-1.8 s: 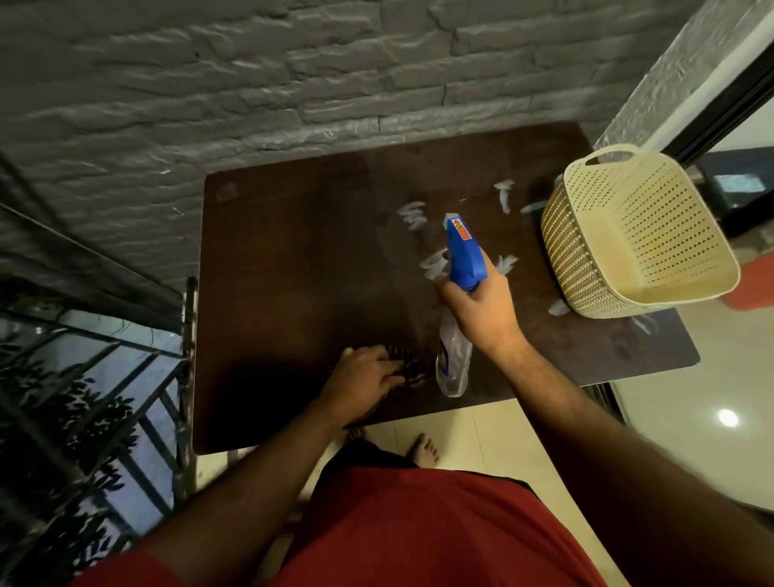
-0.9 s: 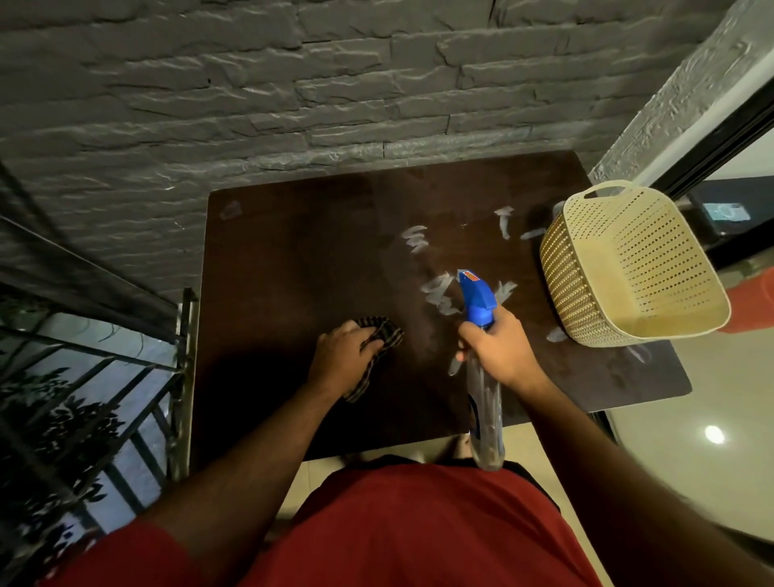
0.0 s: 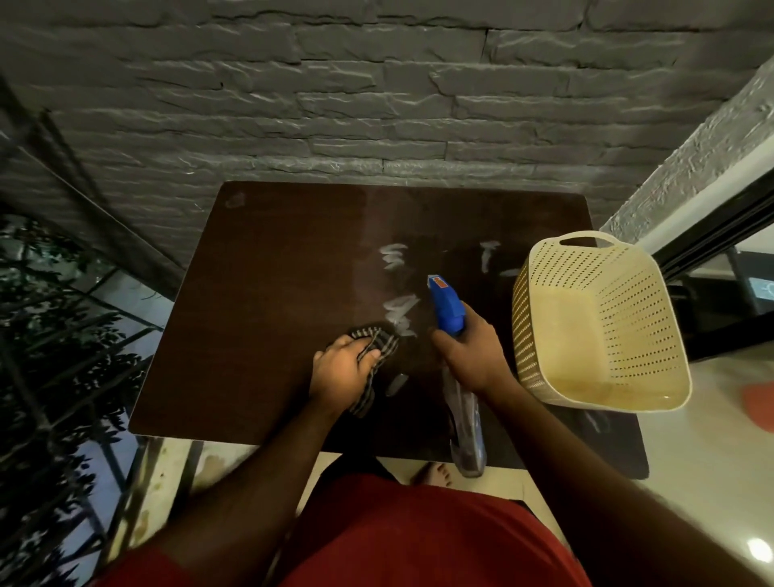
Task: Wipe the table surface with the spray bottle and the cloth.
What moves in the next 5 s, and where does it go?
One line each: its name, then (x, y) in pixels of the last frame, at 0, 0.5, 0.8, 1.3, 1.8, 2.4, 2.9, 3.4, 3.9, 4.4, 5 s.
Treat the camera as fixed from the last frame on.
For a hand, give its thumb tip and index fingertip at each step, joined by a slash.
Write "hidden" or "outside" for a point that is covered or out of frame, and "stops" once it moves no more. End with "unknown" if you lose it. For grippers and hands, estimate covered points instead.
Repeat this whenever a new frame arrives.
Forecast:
clear spray bottle with blue nozzle: (457, 378) (407, 284) (403, 260) (411, 257) (414, 278) (417, 264) (409, 257) (413, 263) (406, 272) (403, 277) (400, 306)
dark checkered cloth: (370, 357) (330, 258) (324, 215) (323, 209) (340, 197) (360, 197) (392, 198) (381, 206) (382, 195) (393, 219) (385, 212)
left hand: (373, 349)/(367, 338) (331, 244)/(327, 239) (323, 200)/(319, 202) (324, 194)/(319, 198) (344, 184)/(338, 183) (362, 195)/(357, 194) (396, 197)/(393, 198) (383, 206)/(381, 203) (390, 195)/(385, 194) (393, 222)/(394, 217) (390, 210)/(389, 202)
right hand: (427, 332)/(432, 314) (382, 230)/(391, 228) (383, 210)/(388, 211) (394, 212)/(401, 209) (389, 233)/(395, 231) (400, 230)/(403, 225) (393, 218)/(397, 215) (398, 221)/(401, 220) (392, 232)/(395, 228) (392, 238)/(394, 237) (385, 271)/(392, 266)

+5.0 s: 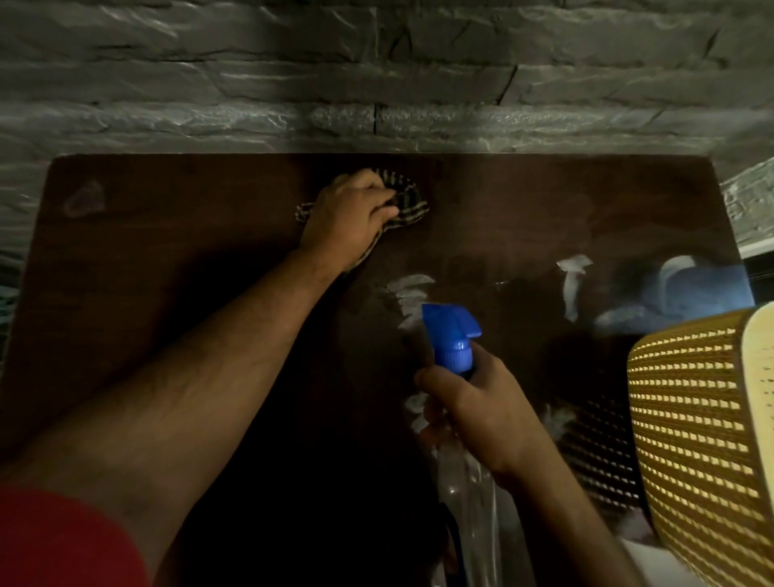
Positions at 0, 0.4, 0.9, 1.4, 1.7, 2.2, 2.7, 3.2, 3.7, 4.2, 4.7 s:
clear spray bottle with blue nozzle: (462, 466) (478, 484) (479, 486) (488, 491) (495, 499) (524, 534) (548, 560) outside outside outside outside
dark checkered cloth: (382, 208) (383, 212) (392, 248) (399, 314) (377, 232) (383, 241) (382, 266) (367, 254) (337, 249) (314, 326) (372, 387)
left hand: (392, 206)/(388, 188) (392, 215)/(386, 197) (402, 252)/(399, 235) (401, 331)/(403, 317) (379, 233)/(372, 222) (395, 240)/(384, 226) (383, 265)/(376, 251) (376, 250)/(366, 234) (338, 247)/(328, 232) (314, 325)/(305, 308) (377, 392)/(367, 368)
right hand: (417, 378)/(423, 348) (419, 396)/(424, 375) (434, 392)/(438, 376) (443, 397)/(448, 376) (446, 399)/(451, 379) (472, 423)/(474, 403) (484, 451)/(484, 427) (473, 478)/(476, 458) (459, 568)/(466, 554) outside outside

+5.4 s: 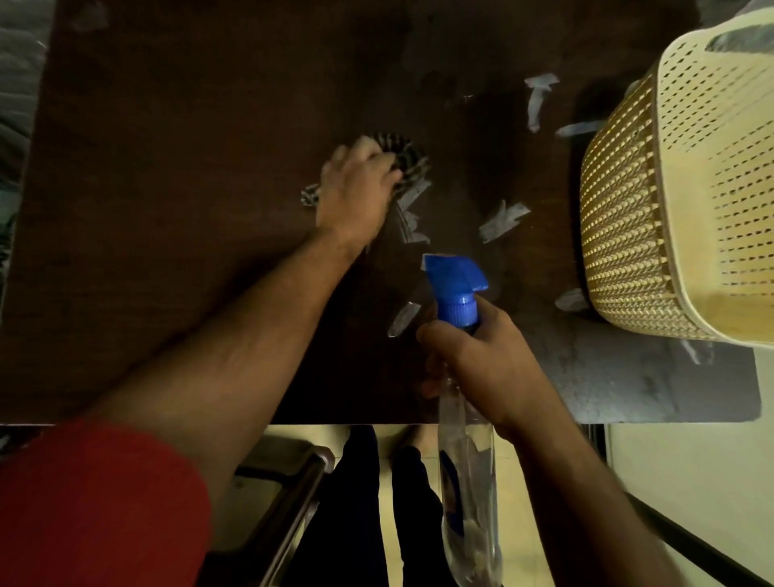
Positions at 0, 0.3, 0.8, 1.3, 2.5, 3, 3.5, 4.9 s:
clear spray bottle with blue nozzle: (464, 424) (464, 412) (467, 407) (474, 426) (509, 467) (491, 434) (487, 422) (719, 408)
dark checkered cloth: (385, 171) (340, 213) (366, 253) (359, 281) (391, 339) (402, 380) (401, 322) (474, 366)
left hand: (395, 174)/(390, 164) (349, 225)/(347, 213) (369, 253)/(371, 243) (371, 284)/(374, 271) (394, 344)/(395, 328) (409, 402)/(408, 389) (405, 321)/(403, 312) (483, 350)/(462, 320)
right hand: (419, 331)/(425, 319) (425, 317)/(430, 304) (433, 309)/(438, 300) (432, 326)/(438, 321) (462, 379)/(466, 364) (452, 352)/(453, 335) (448, 345)/(449, 329) (724, 402)/(757, 347)

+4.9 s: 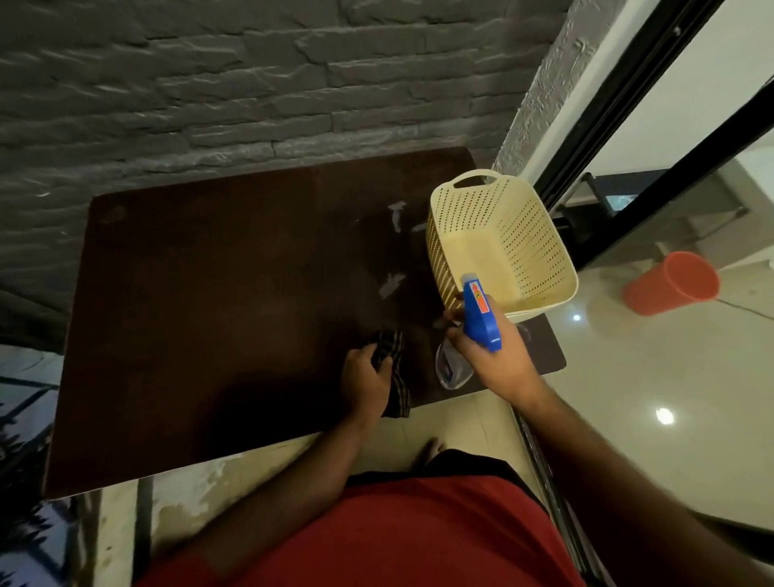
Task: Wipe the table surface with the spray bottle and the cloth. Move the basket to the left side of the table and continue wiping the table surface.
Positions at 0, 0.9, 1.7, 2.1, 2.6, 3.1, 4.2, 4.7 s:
clear spray bottle with blue nozzle: (466, 339) (492, 322) stops
cream perforated plastic basket: (498, 248) (498, 248) (478, 244) (380, 189) (188, 220) (110, 228) (104, 217) (99, 219)
left hand: (385, 356)/(373, 343) (414, 300)/(399, 301) (432, 244)/(435, 234) (314, 187)/(309, 174) (100, 208)/(116, 199) (26, 224)/(39, 218) (35, 213)/(44, 211) (45, 184)/(33, 169)
right hand: (448, 330)/(454, 307) (526, 311)/(507, 257) (542, 238)/(533, 226) (445, 177)/(436, 167) (256, 209)/(251, 197) (154, 212)/(159, 205) (149, 203)/(159, 190) (148, 190)/(169, 164)

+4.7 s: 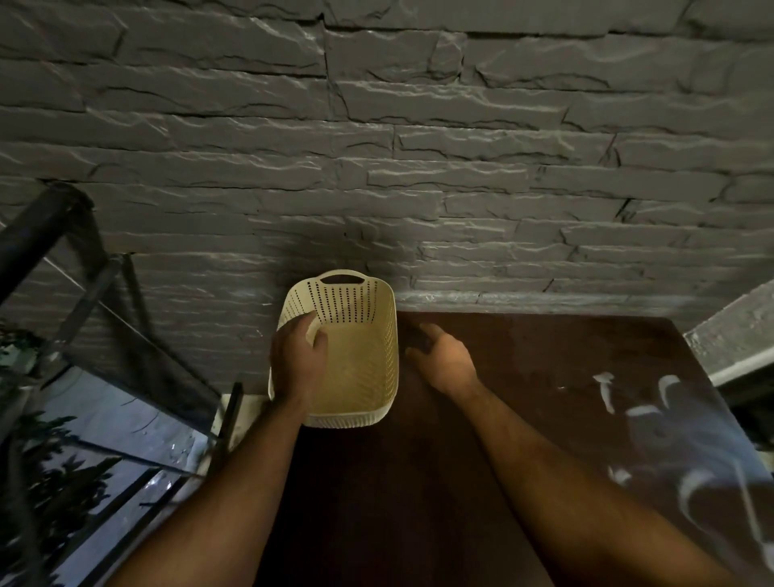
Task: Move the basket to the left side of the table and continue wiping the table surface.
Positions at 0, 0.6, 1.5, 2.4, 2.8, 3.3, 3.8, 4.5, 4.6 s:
dark checkered cloth: outside outside outside outside outside (623, 583) (637, 540) (585, 447) (572, 450)
left hand: (323, 331)/(314, 313) (480, 354)/(474, 335) outside (685, 578)/(632, 540) outside/(612, 569) outside/(611, 567) (655, 519)/(642, 510) (618, 435)/(596, 429) (604, 438)/(582, 430)
right hand: (409, 350)/(423, 322) (529, 368)/(532, 349) outside outside outside outside outside (756, 518)/(761, 485) (729, 512)/(735, 484)

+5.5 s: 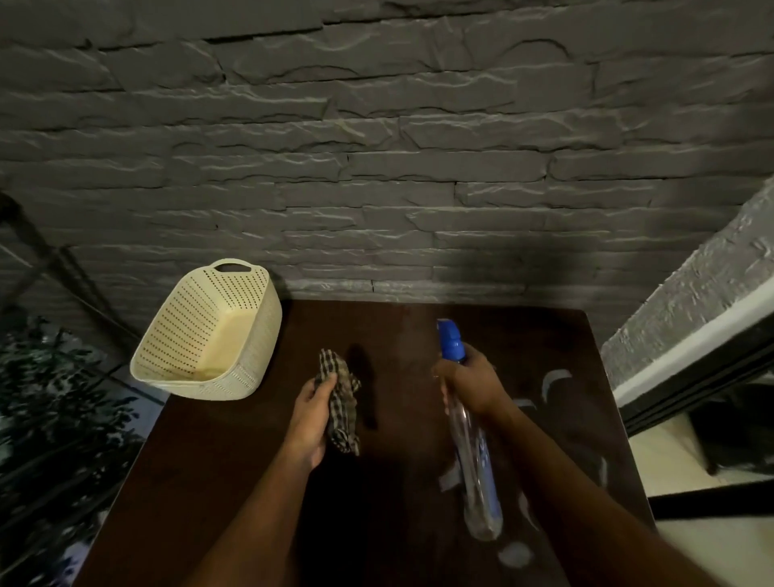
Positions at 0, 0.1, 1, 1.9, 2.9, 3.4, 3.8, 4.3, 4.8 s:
clear spray bottle with blue nozzle: (468, 433) (463, 417) (462, 390) (468, 385) (485, 408) (483, 437) (493, 438) (498, 437) (503, 440)
dark checkered cloth: (340, 401) (340, 382) (398, 314) (427, 330) (384, 325) (399, 326) (431, 374) (408, 355) (404, 358)
left hand: (339, 379)/(340, 380) (334, 360)/(340, 360) (409, 306)/(399, 304) (431, 335)/(429, 330) (388, 325)/(380, 322) (402, 327)/(396, 321) (433, 378)/(431, 371) (410, 360)/(408, 354) (410, 369)/(405, 364)
right hand: (433, 372)/(435, 361) (429, 355)/(431, 345) (442, 340)/(442, 337) (443, 341)/(442, 337) (457, 355)/(458, 351) (451, 392)/(455, 389) (460, 392)/(463, 385) (465, 389)/(467, 382) (470, 393)/(469, 388)

